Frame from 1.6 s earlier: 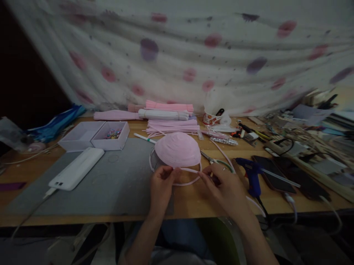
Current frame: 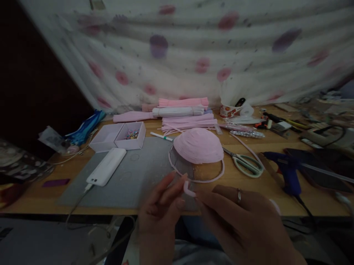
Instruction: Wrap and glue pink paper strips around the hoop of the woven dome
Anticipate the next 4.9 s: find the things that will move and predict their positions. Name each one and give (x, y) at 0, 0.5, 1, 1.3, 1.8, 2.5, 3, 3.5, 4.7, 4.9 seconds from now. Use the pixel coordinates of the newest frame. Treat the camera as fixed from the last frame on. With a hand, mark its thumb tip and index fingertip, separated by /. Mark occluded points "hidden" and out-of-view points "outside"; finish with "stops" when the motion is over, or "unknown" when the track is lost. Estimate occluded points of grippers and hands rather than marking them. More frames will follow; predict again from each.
long pink paper strip: (191, 193) (189, 199) (184, 198) (185, 199) (187, 196) (190, 198) (198, 198) (203, 203) (218, 171) (221, 167)
left hand: (184, 194)/(171, 175) (188, 198)/(171, 176) (188, 201)/(170, 180) (189, 199)/(172, 181) (185, 194)/(168, 176) (187, 195)/(168, 176) (197, 198)/(178, 165) (205, 208)/(184, 163) (199, 163)/(198, 166) (201, 164)/(199, 167)
right hand: (204, 200)/(195, 205) (202, 205)/(197, 217) (200, 207)/(186, 213) (204, 208)/(184, 212) (203, 202)/(182, 202) (197, 200)/(188, 202) (208, 199)/(196, 199) (211, 199)/(200, 204) (224, 174)/(220, 177) (229, 168)/(225, 171)

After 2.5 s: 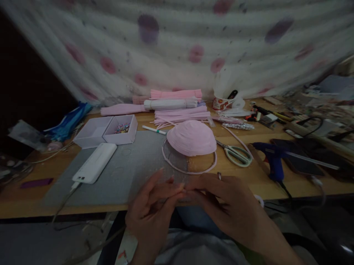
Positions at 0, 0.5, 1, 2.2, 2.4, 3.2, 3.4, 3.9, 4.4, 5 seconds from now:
pink woven dome with hoop: (191, 141) (191, 141) (191, 141) (191, 141) (191, 141) (192, 141) (189, 141) (188, 134) (190, 134) (194, 139)
long pink paper strip: (184, 190) (193, 190) (198, 194) (212, 163) (215, 158) (214, 154) (212, 153) (210, 142) (209, 144) (200, 156)
left hand: (181, 187)/(161, 170) (192, 190)/(173, 158) (200, 199)/(179, 155) (193, 155)/(192, 158) (195, 156)/(193, 159) (193, 154)/(190, 162) (192, 154)/(186, 160) (184, 139)/(179, 145) (186, 139)/(180, 148) (195, 149)/(189, 158)
right hand: (192, 191)/(182, 194) (202, 190)/(190, 190) (205, 189)/(194, 195) (217, 164)/(213, 168) (223, 159)/(218, 162) (221, 154)/(218, 156) (216, 151)/(211, 153) (216, 143)/(212, 146) (214, 144)/(212, 147) (204, 156)/(199, 161)

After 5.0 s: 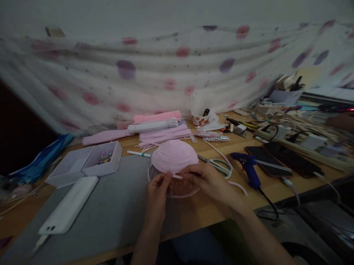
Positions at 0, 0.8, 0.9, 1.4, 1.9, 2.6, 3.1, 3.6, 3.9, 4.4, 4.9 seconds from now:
long pink paper strip: (180, 177) (194, 172) (194, 171) (197, 168) (198, 167) (195, 168) (188, 175) (194, 171) (194, 168) (195, 159) (194, 159)
left hand: (174, 172)/(172, 180) (166, 174)/(163, 183) (168, 175)/(165, 184) (172, 176)/(168, 184) (169, 176)/(164, 183) (167, 176)/(162, 173) (175, 176)/(170, 178) (170, 176)/(166, 178) (169, 175)/(164, 176) (167, 171)/(163, 169) (163, 168)/(166, 176)
right hand: (183, 176)/(180, 182) (198, 171)/(197, 170) (198, 169)/(199, 168) (201, 164)/(201, 163) (202, 164)/(201, 167) (199, 165)/(196, 167) (195, 178)/(190, 176) (201, 170)/(195, 170) (202, 165)/(193, 163) (201, 157)/(196, 155) (202, 158)/(195, 155)

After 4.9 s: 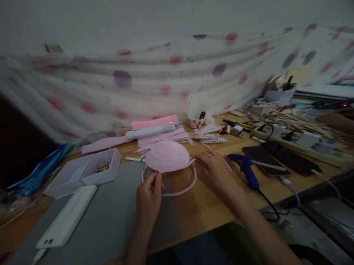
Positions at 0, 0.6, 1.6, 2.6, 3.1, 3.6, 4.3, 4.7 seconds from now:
pink woven dome with hoop: (168, 159) (168, 158) (167, 159) (167, 161) (162, 169) (164, 170) (151, 168) (147, 170)
long pink paper strip: (191, 162) (191, 162) (189, 165) (180, 175) (179, 199) (201, 180) (180, 178) (173, 177)
left hand: (161, 173)/(164, 181) (162, 172)/(165, 181) (162, 173)/(164, 184) (164, 177)/(165, 178) (155, 202)/(157, 200) (188, 188)/(189, 187) (155, 189)/(154, 185) (147, 186)/(153, 194)
right hand: (200, 161)/(193, 158) (199, 161)/(192, 159) (194, 164)/(192, 157) (186, 174)/(179, 176) (186, 193)/(180, 199) (210, 178)/(202, 180) (187, 176)/(183, 178) (180, 178)/(176, 179)

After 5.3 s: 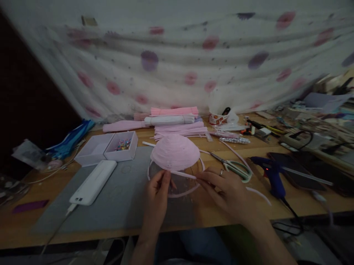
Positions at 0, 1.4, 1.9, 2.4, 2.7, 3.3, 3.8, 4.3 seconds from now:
pink woven dome with hoop: (175, 156) (183, 154) (180, 151) (172, 155) (173, 153) (188, 153) (192, 154) (191, 148)
long pink paper strip: (194, 177) (204, 170) (204, 161) (198, 159) (198, 153) (197, 171) (187, 178) (217, 195)
left hand: (171, 169)/(172, 185) (179, 168)/(178, 168) (170, 165)/(165, 165) (153, 167)/(148, 168) (155, 167)/(151, 163) (182, 172)/(180, 168) (190, 180)/(189, 177) (188, 174)/(195, 186)
right hand: (203, 178)/(196, 177) (210, 171)/(206, 171) (209, 161)/(204, 162) (206, 157)/(200, 157) (205, 155)/(201, 156) (202, 175)/(197, 170) (194, 180)/(187, 179) (255, 169)/(270, 177)

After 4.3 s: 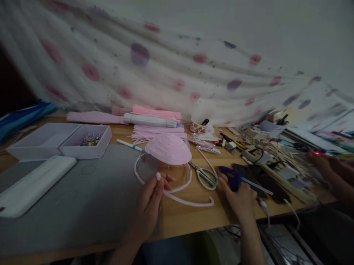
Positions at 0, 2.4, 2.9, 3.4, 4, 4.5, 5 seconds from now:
pink woven dome with hoop: (168, 152) (173, 151) (173, 152) (172, 152) (173, 153) (174, 152) (174, 149)
long pink paper strip: (185, 202) (191, 205) (191, 205) (190, 204) (192, 207) (183, 193) (193, 182)
blue hot glue gun: (233, 177) (215, 185) (215, 186) (213, 186) (230, 167) stops
left hand: (160, 180)/(166, 193) (180, 185)/(186, 195) (180, 186)/(185, 195) (177, 185)/(182, 196) (175, 189)/(181, 195) (177, 179)/(183, 189) (179, 181)/(184, 182)
right hand: (221, 177)/(232, 185) (206, 188)/(207, 195) (207, 187)/(207, 197) (204, 192)/(204, 198) (222, 168)/(226, 173) (179, 192)/(178, 183) (197, 187)/(192, 188)

